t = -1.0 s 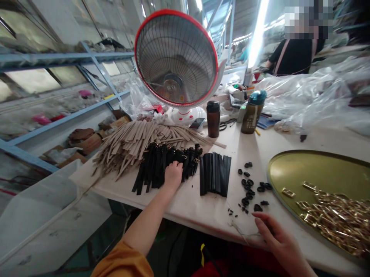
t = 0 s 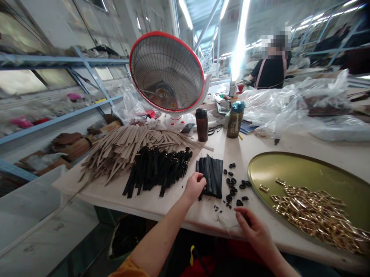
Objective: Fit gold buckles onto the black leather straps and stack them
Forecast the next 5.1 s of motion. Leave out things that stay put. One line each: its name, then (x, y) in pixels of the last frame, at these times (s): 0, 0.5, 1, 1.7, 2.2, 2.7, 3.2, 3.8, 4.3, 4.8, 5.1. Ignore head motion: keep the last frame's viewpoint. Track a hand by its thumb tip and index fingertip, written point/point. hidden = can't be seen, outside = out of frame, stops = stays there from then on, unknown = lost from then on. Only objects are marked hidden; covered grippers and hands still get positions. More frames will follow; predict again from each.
black leather strap: (202, 182) (243, 221) (241, 227) (234, 236) (238, 245) (220, 209) (221, 205) (219, 212) (217, 208) (213, 206) (213, 206)
left hand: (204, 181)/(205, 180) (216, 205)/(212, 196) (229, 211)/(232, 212) (229, 206)/(230, 212) (232, 215)/(231, 221) (225, 203)/(228, 206) (222, 208)/(227, 214) (220, 218)/(225, 224) (218, 213)/(223, 220) (215, 210)/(220, 217) (214, 210)/(220, 217)
right hand: (239, 215)/(236, 211) (260, 234)/(260, 231) (264, 258)/(260, 252) (263, 252)/(242, 246) (256, 255)/(244, 249) (266, 230)/(262, 224) (260, 198)/(257, 196) (253, 199)/(254, 199) (242, 186)/(242, 187) unknown

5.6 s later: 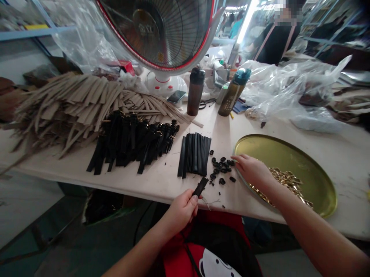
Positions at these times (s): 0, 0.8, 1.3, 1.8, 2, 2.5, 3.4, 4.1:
black leather strap: (198, 191) (200, 199) (200, 194) (199, 194) (202, 193) (211, 196) (218, 191) (222, 191)
small black keeper loop: hidden hidden hidden hidden (218, 162) (220, 188) hidden hidden
left hand: (198, 197)/(202, 201) (200, 206)/(202, 211) (200, 200)/(203, 205) (199, 200)/(202, 204) (201, 201)/(204, 206) (209, 203)/(212, 208) (219, 194)/(215, 204) (233, 201)/(227, 198)
right hand: (234, 163)/(228, 160) (218, 173)/(216, 172) (232, 178)/(231, 179) (229, 169)/(226, 166) (223, 164)/(219, 163) (223, 188)/(217, 184) unknown

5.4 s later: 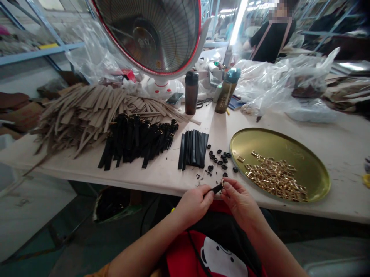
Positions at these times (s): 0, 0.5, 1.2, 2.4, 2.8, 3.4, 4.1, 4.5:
black leather strap: (215, 189) (216, 194) (217, 195) hidden (202, 180) (202, 173) (201, 179) (198, 176)
gold buckle: (223, 184) (221, 189) (215, 197) hidden (196, 178) (197, 177) (197, 176) (195, 174)
right hand: (225, 184)/(225, 179) (223, 191)/(221, 187) (221, 193)/(220, 200) unknown

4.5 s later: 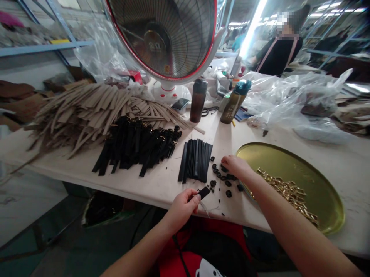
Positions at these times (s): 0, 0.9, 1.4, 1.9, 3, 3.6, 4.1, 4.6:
black leather strap: (201, 194) (206, 189) (210, 207) (219, 226) (219, 224) (223, 236) (190, 190) (174, 147)
gold buckle: (198, 192) hidden hidden (217, 226) (240, 220) (240, 240) (204, 184) (189, 165)
small black keeper loop: (223, 166) (222, 172) (220, 199) (226, 223) (229, 222) (231, 236) (200, 188) hidden
left hand: (200, 197)/(200, 200) (205, 193)/(206, 195) (214, 208)/(216, 210) (217, 229)/(222, 217) (224, 233)/(222, 223) (221, 246)/(224, 240) (195, 190)/(195, 183) (181, 155)/(180, 156)
right hand: (222, 163)/(222, 165) (223, 171)/(221, 173) (224, 198)/(223, 195) (228, 224)/(226, 219) (231, 219)/(233, 218) (227, 239)/(225, 230) (226, 204)/(220, 191) (233, 198)/(231, 194)

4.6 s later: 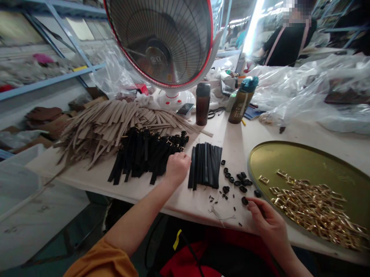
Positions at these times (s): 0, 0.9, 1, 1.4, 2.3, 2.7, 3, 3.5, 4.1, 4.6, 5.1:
black leather strap: (182, 152) (174, 160) stops
black leather strap: (192, 167) (242, 228) (237, 230) (224, 229) (225, 252) (243, 227) (239, 232) (235, 237) (226, 219) (226, 218) (233, 224)
gold buckle: (198, 170) (177, 147) stops
small black keeper loop: hidden hidden hidden hidden (255, 214) (257, 226) (252, 233) (243, 238) hidden hidden hidden
small black keeper loop: hidden hidden hidden hidden hidden hidden hidden hidden hidden (247, 206) (247, 224)
left hand: (189, 161)/(189, 162) (235, 256)/(233, 250) (243, 250)/(242, 250) (237, 221)/(244, 218) (237, 235)/(246, 229) (240, 238)/(240, 251) (235, 245)/(236, 257) (232, 249)/(231, 255) (226, 226)/(225, 236) (226, 225)/(225, 238) (233, 235)/(234, 247)
right hand: (250, 206)/(247, 201) (265, 219)/(266, 222) (254, 224)/(256, 230) (284, 193)/(285, 193) (259, 215)/(254, 207) (262, 226)/(257, 222) (256, 241)/(250, 225) (248, 247)/(243, 230) (244, 206)/(244, 198) (248, 207)/(244, 197) (253, 228)/(253, 227)

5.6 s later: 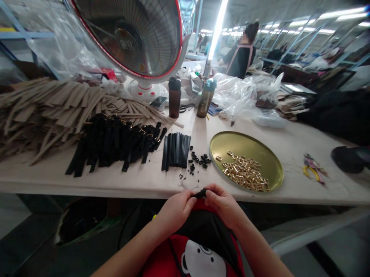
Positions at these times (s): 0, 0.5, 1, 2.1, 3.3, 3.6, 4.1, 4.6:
black leather strap: (198, 195) (201, 184) (197, 176) (187, 181) (201, 185) (207, 183) (208, 193) (204, 199)
gold buckle: (219, 158) (219, 158) (218, 157) (195, 187) (205, 181) (201, 187) (204, 202) (198, 197)
left hand: (196, 197)/(199, 197) (199, 188)/(197, 178) (195, 178)/(196, 184) (194, 189)/(192, 191) (200, 190)/(201, 192) (203, 189)/(202, 196) (205, 201)/(201, 209) (202, 202)/(197, 206)
right hand: (206, 193)/(206, 191) (199, 189)/(197, 188) (218, 157)/(220, 157) (197, 197)/(195, 197) (207, 181)/(207, 180) (206, 185)/(206, 186) (209, 192)/(207, 197) (204, 202)/(203, 199)

